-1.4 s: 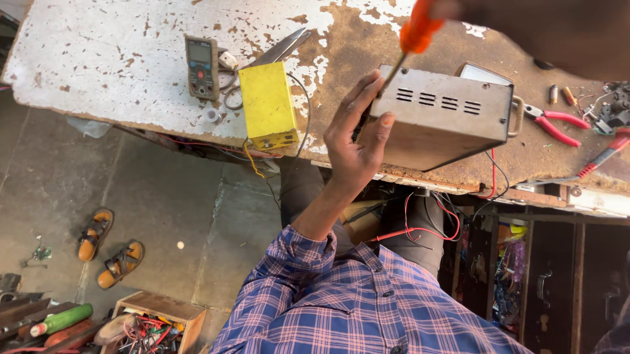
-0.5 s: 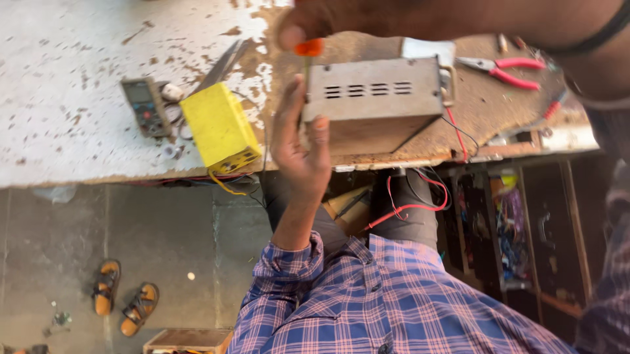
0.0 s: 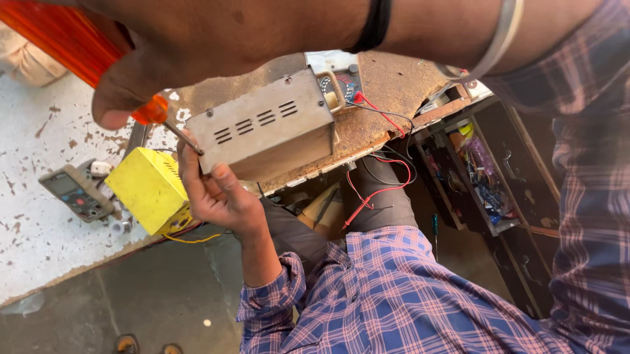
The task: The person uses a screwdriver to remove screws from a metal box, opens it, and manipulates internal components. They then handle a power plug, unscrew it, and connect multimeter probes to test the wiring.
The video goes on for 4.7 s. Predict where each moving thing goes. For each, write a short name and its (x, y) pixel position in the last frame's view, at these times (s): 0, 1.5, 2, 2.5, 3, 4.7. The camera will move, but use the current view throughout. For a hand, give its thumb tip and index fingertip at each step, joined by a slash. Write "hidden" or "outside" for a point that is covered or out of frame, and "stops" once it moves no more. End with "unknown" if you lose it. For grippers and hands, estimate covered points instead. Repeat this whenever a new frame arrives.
vented grey metal box: (264, 133) (266, 154) (284, 153) (284, 170) (290, 138) (274, 23)
orange-handled screwdriver: (133, 93) (110, 81) (321, 71) (414, 67) (420, 53) (420, 53)
left hand: (220, 169)/(190, 142) (207, 169)/(188, 145) (243, 180)/(203, 140) (266, 195)/(237, 146) (231, 174)/(246, 156) (230, 38)/(228, 29)
right hand: (140, 103)/(72, 14) (122, 132)/(7, 44) outside (424, 85)/(431, 72) (341, 198)/(332, 149) (273, 0)/(255, 3)

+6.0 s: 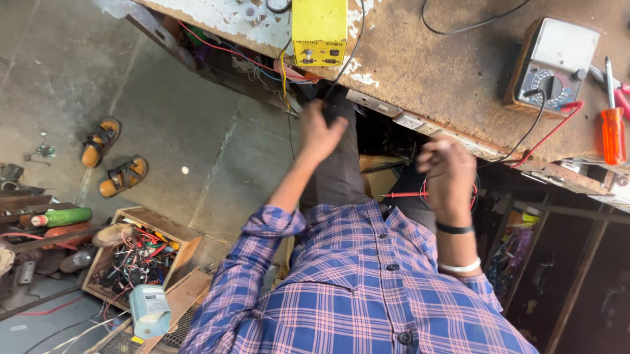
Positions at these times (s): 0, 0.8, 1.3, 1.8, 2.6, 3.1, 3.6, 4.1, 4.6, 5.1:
orange-handled screwdriver: (612, 116) (612, 116) (612, 116) outside (506, 174) (513, 165) (538, 179) (503, 123) (494, 95) (481, 114)
white and orange power plug: hidden hidden outside (415, 89) (481, 94) (482, 99) (482, 107) (476, 109) stops
black power cord with bare ends: (340, 75) (395, 111) (379, 84) stops
left hand: (341, 120)/(322, 106) outside outside (422, 93)/(411, 63) (460, 102)/(465, 90) (460, 107)/(467, 95) (455, 125)/(468, 100) (451, 135)/(466, 99) (454, 135)/(462, 104) (455, 136)/(455, 109)
right hand: (442, 144)/(435, 138) (466, 194)/(464, 200) (575, 188)/(577, 178) outside (550, 184)/(560, 175) (560, 171)/(578, 169) (605, 183)/outside (533, 106)/(596, 81) (504, 72)/(542, 40) (554, 80)/(507, 96)

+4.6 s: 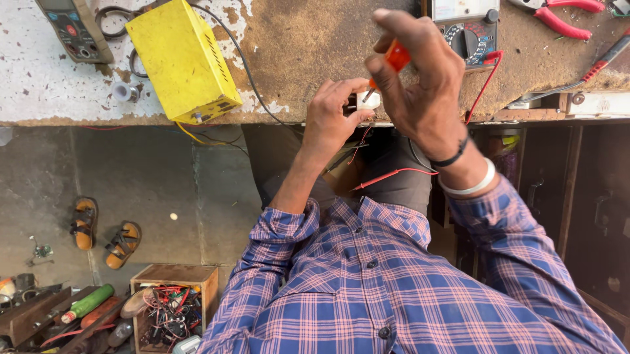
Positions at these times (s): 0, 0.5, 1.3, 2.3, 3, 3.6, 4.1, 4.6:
orange-handled screwdriver: (393, 61) (391, 89) (421, 92) (409, 127) (407, 84) (408, 147) (434, 120) (409, 156)
white and orange power plug: (367, 99) (367, 105) (367, 103) (363, 104) (365, 105) (357, 109) (366, 99) (356, 123)
left hand: (374, 115)/(366, 82) (375, 116)/(362, 90) (375, 115)/(367, 87) (371, 117)/(365, 91) (372, 114)/(362, 93) (365, 110)/(363, 88) (373, 109)/(363, 89) (351, 115)/(334, 122)
right hand: (366, 67)/(386, 22) (411, 68)/(385, 84) (475, 50)/(405, 89) (402, 74)/(396, 107) (406, 34)/(389, 71) (400, 121)/(409, 129) (442, 116)/(449, 101) (437, 172)/(423, 151)

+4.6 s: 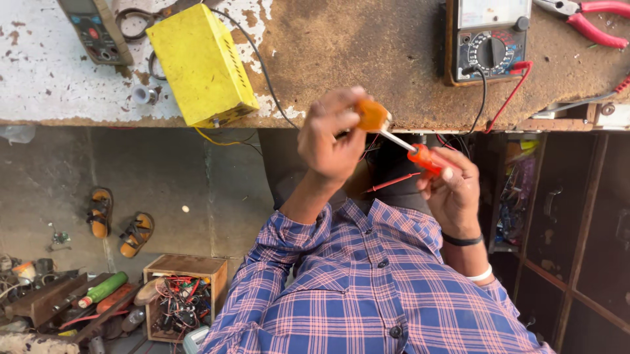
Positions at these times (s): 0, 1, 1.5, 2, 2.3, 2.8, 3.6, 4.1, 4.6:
orange-handled screwdriver: (418, 155) (399, 163) (409, 147) (411, 144) (411, 145) (404, 160) (387, 164) (384, 166) (377, 166)
white and orange power plug: (372, 115) (389, 110) (357, 80) (358, 84) (362, 83) (363, 86) (364, 91) stops
left hand: (367, 106)/(351, 112) (388, 112)/(367, 102) (372, 85)/(362, 72) (372, 85)/(363, 73) (366, 88)/(378, 67) (372, 83)/(383, 96) (353, 74)/(368, 101) stops
right hand: (449, 170)/(436, 149) (432, 173)/(406, 158) (426, 167)/(426, 148) (429, 161)/(428, 147) (435, 161)/(420, 151) (425, 165)/(393, 169) (403, 163)/(373, 174) (398, 166)/(370, 176) (393, 165)/(366, 177)

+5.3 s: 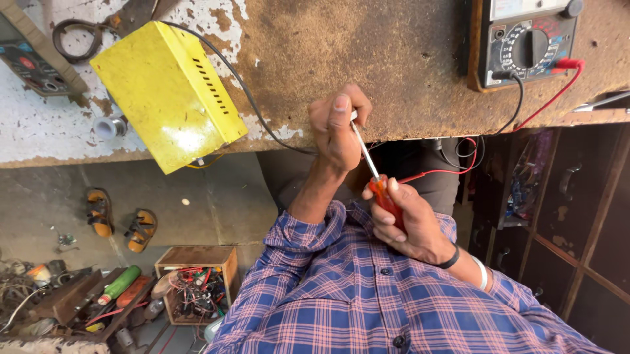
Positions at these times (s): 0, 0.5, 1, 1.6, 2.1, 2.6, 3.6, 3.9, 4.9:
orange-handled screwdriver: (380, 187) (385, 162) (438, 97) (415, 72) stops
white and orange power plug: (353, 114) (338, 98) (329, 71) (355, 62) (369, 58) (371, 87) (380, 89) (383, 93) hidden
red and black soldering iron: outside outside outside outside hidden hidden (506, 190) (498, 187) (468, 134)
left hand: (340, 98)/(360, 118) (325, 88)/(356, 101) (304, 71)/(342, 38) (347, 73)/(367, 37) (387, 81)/(378, 38) (383, 109)/(380, 75) (365, 98)/(369, 82) (367, 100)/(370, 84) (476, 112)/(477, 54)
right hand: (396, 179)/(368, 196) (392, 176)/(385, 163) (438, 139)/(464, 99) (574, 128)/(606, 111) outside outside (477, 149)/(469, 139) (471, 138)/(463, 129) (414, 84)/(432, 64)

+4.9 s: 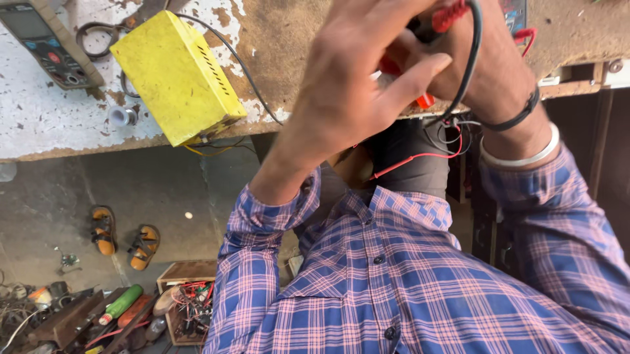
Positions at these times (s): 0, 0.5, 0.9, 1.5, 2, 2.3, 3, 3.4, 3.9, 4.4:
red and black soldering iron: (421, 31) (390, 1) (414, 0) (401, 32) (392, 35) (390, 51) (416, 52) (428, 64) (439, 61) (439, 55)
analog multimeter with probe leads: (514, 20) (514, 20) (514, 20) (514, 20) (514, 20) (514, 20) (544, 7) outside hidden hidden
left hand: (444, 51)/outside outside/(389, 47) outside/(402, 46) (428, 15)/(390, 65) (350, 3)/(348, 55) (331, 28)/(326, 69) (358, 21)/(352, 69) (327, 32)/(326, 78) (326, 23)/(324, 77) (322, 26)/(321, 69)
right hand: (396, 46)/(409, 26) (504, 67)/(500, 78) (525, 108)/(514, 119) (542, 99)/(526, 111) (535, 96)/(520, 108) (546, 89)/(540, 93) (461, 62)/(548, 5) outside (617, 200)/(619, 204) (558, 213)/(561, 215)

